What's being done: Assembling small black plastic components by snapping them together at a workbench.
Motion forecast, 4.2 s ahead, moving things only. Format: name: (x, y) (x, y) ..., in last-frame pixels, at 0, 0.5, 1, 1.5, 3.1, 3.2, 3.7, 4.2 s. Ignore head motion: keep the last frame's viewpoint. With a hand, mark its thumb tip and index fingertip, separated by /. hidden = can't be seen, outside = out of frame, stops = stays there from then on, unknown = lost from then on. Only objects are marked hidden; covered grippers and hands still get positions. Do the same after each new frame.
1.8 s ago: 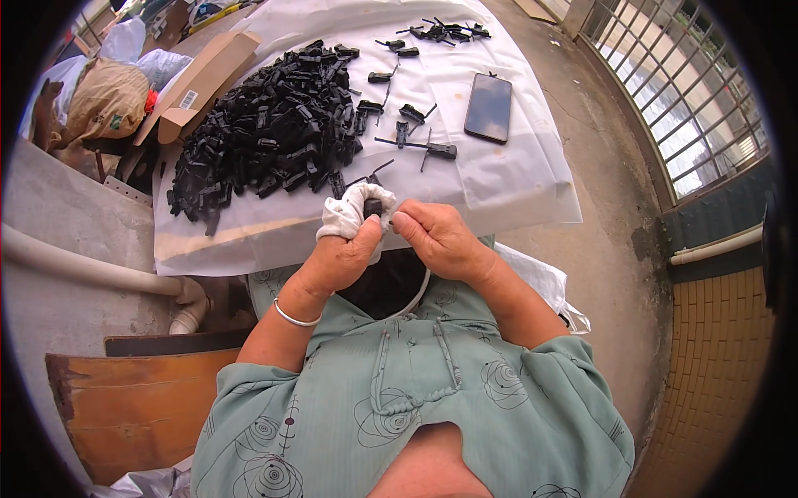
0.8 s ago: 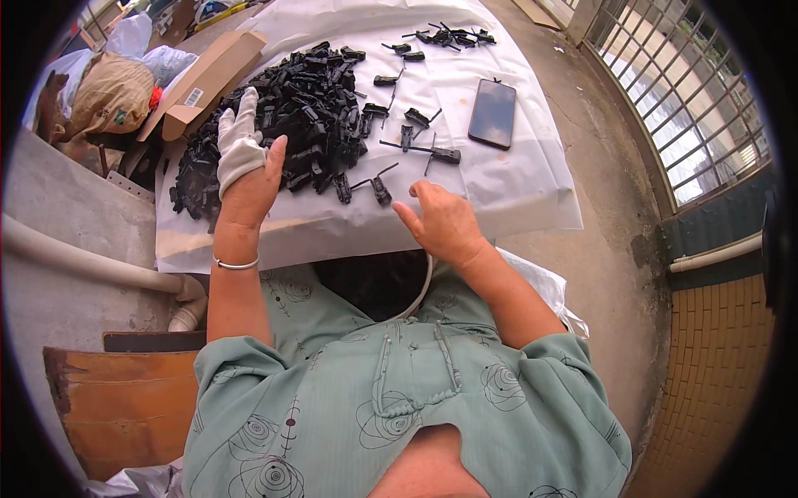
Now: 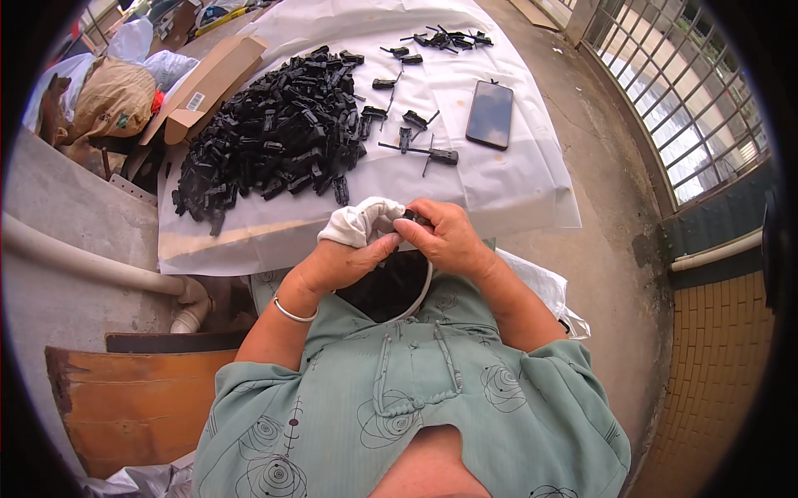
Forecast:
black plastic clip with sprue: (413, 218) (398, 206) (397, 212) (392, 211) (394, 212) stops
left hand: (396, 237)/(403, 215) (392, 214)/(396, 200) (393, 228)/(397, 209) (392, 224)/(394, 207) (394, 226)/(392, 209) (395, 227)/(394, 211) stops
right hand: (399, 228)/(403, 215) (389, 240)/(386, 222) (399, 215)/(410, 214) (399, 217)/(404, 218) (399, 219)/(410, 224) stops

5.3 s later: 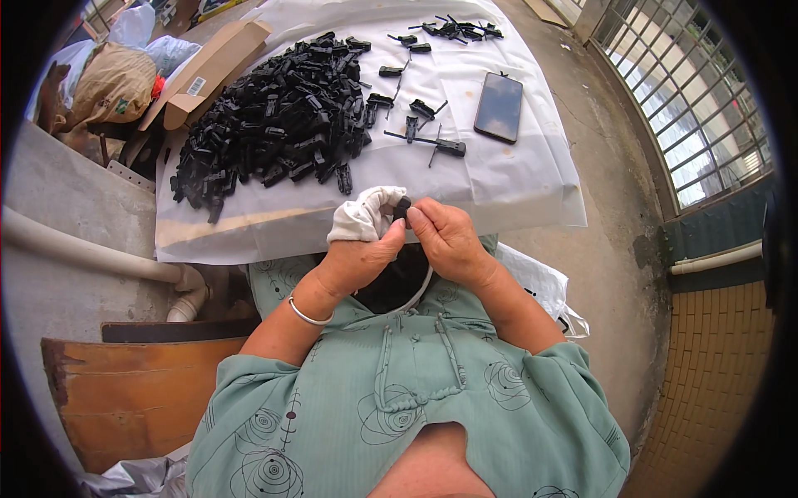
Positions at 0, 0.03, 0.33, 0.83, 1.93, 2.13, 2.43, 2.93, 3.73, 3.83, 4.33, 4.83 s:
black plastic clip with sprue: (401, 209) (402, 209) (405, 213) (380, 200) (397, 221) (393, 221) (396, 212) hidden hidden hidden hidden hidden
black plastic clip with sprue: (450, 148) (450, 148) (450, 148) (450, 148) (450, 148) (450, 148) (450, 148) (449, 147) (404, 203) (409, 205) (401, 216) (386, 201)
left hand: (404, 223)/(404, 202) (403, 223)/(404, 201) (407, 225)/(408, 198) (387, 206)/(388, 181) (397, 230)/(406, 210) (395, 226)/(403, 207) (396, 223)/(407, 206) (382, 228)/(388, 207) (400, 209)/(405, 198) (401, 215)/(407, 201) (400, 225)/(400, 199) (393, 210)/(393, 189)
right hand: (412, 213)/(414, 221) (412, 213)/(414, 221) (410, 214)/(416, 226) (412, 227)/(413, 218) (404, 223)/(413, 237) (405, 222)/(410, 238) (407, 221)/(414, 231) (459, 158)/(463, 144) (399, 237)/(403, 215) (402, 216)/(414, 208) (404, 216)/(402, 234) (411, 228)/(411, 222)

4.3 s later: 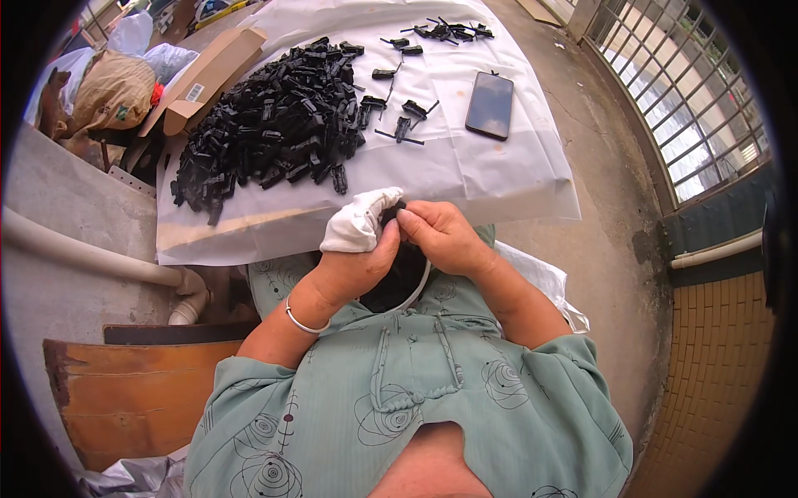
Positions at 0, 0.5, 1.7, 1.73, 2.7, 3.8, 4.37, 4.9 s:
black plastic clip with sprue: (394, 212) (379, 198) (379, 209) (378, 210) hidden hidden hidden hidden
black plastic clip with sprue: (401, 128) (401, 128) (401, 128) (401, 128) (400, 191) (382, 198) (383, 200) (379, 205)
left hand: (394, 222)/(394, 197) (387, 208)/(386, 187) (383, 222)/(387, 206) (383, 222)/(386, 207) (399, 199)/(404, 182) (381, 202)/(390, 184) (386, 211)/(398, 190) (384, 220)/(388, 200)
right hand: (398, 214)/(397, 231) (406, 226)/(405, 220) (383, 218)/(394, 225) (382, 219)/(393, 225) (404, 186)/(413, 192) (403, 206)/(403, 200) (393, 210)/(400, 210) (388, 211)/(396, 221)

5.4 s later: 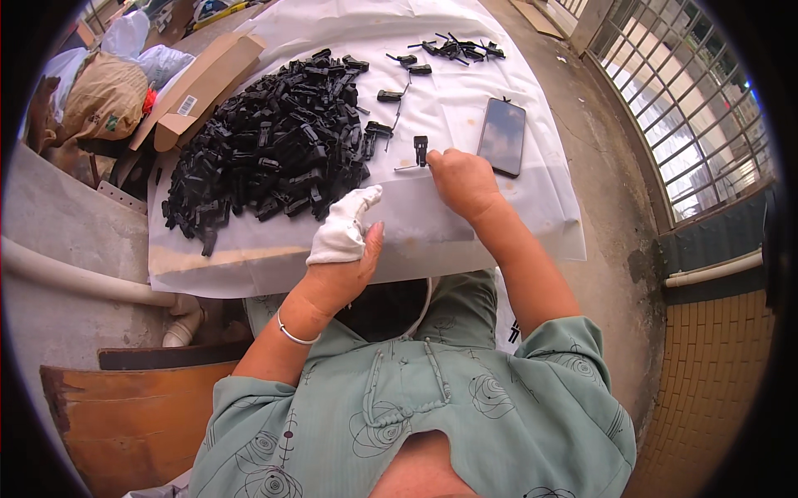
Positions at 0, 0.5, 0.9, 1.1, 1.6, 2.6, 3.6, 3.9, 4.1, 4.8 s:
black plastic clip with sprue: (420, 149) (411, 206) (414, 229) (416, 240) (398, 239) (397, 248) hidden hidden hidden hidden
black plastic clip with sprue: (379, 129) (379, 129) (379, 129) (379, 129) (379, 129) (379, 129) (381, 131) (389, 142) (386, 183) (393, 217)
left hand: (381, 228)/(377, 197) (406, 217)/(400, 201) (412, 229)/(414, 212) (410, 244)/(418, 225) (401, 241)/(399, 217) (400, 256)/(411, 235) (370, 257)/(376, 232) (365, 199)/(359, 170) (387, 195)/(382, 179) (395, 228)/(395, 203)
right hand: (442, 169)/(436, 162) (430, 235)/(432, 228) (415, 243)/(426, 237) (415, 228)/(426, 231) (404, 232)/(408, 244) (410, 245)/(418, 241) (404, 133)/(403, 130) (416, 166)/(413, 163) (411, 214)/(409, 210) (403, 214)/(411, 227)

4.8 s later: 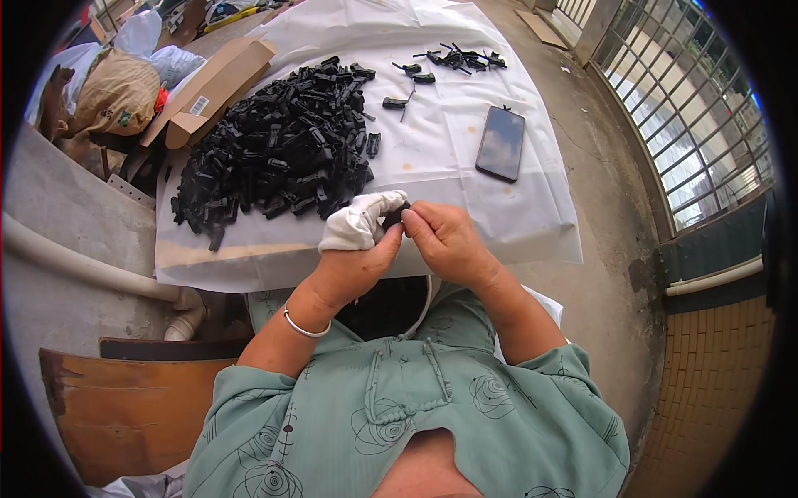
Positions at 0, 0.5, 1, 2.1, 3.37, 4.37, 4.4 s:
black plastic clip with sprue: (397, 215) (377, 202) (388, 223) hidden hidden hidden hidden
bunch of black plastic clips with sprues: (465, 59) (465, 59) (465, 59) (465, 59) (463, 69) (415, 192) (415, 192)
left hand: (398, 228)/(399, 204) (386, 212)/(383, 188) (392, 234)/(404, 214) (375, 235)/(382, 215) (401, 82)/(399, 79) (382, 186)/(378, 171) (378, 186)/(372, 172)
right hand: (407, 214)/(414, 227) (404, 219)/(402, 221) (403, 224)/(408, 220) (362, 110)/(375, 101) (497, 51)/(496, 55) (434, 127)/(427, 124) (434, 133)/(426, 129)

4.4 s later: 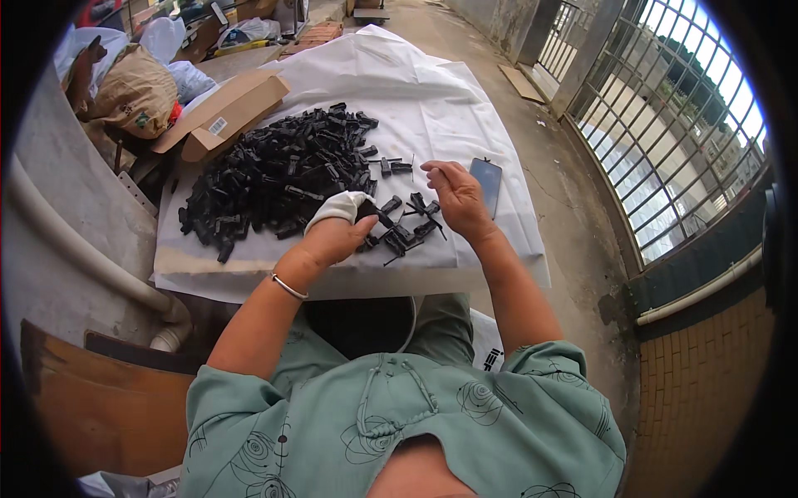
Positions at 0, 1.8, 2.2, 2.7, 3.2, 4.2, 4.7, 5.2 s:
left hand: (380, 218)/(374, 207) (376, 314)/(386, 287) (384, 320)/(395, 291) (380, 303)/(381, 279) (381, 324)/(389, 307) (352, 322)/(355, 312) (361, 345)/(363, 337) (369, 386)/(370, 379)
right hand: (430, 176)/(423, 173) (387, 312)/(394, 316) (388, 311)/(393, 315) (403, 320)/(404, 316) (391, 319)/(393, 330) (367, 358)/(377, 352) (392, 356)/(399, 350) (402, 368)/(408, 361)

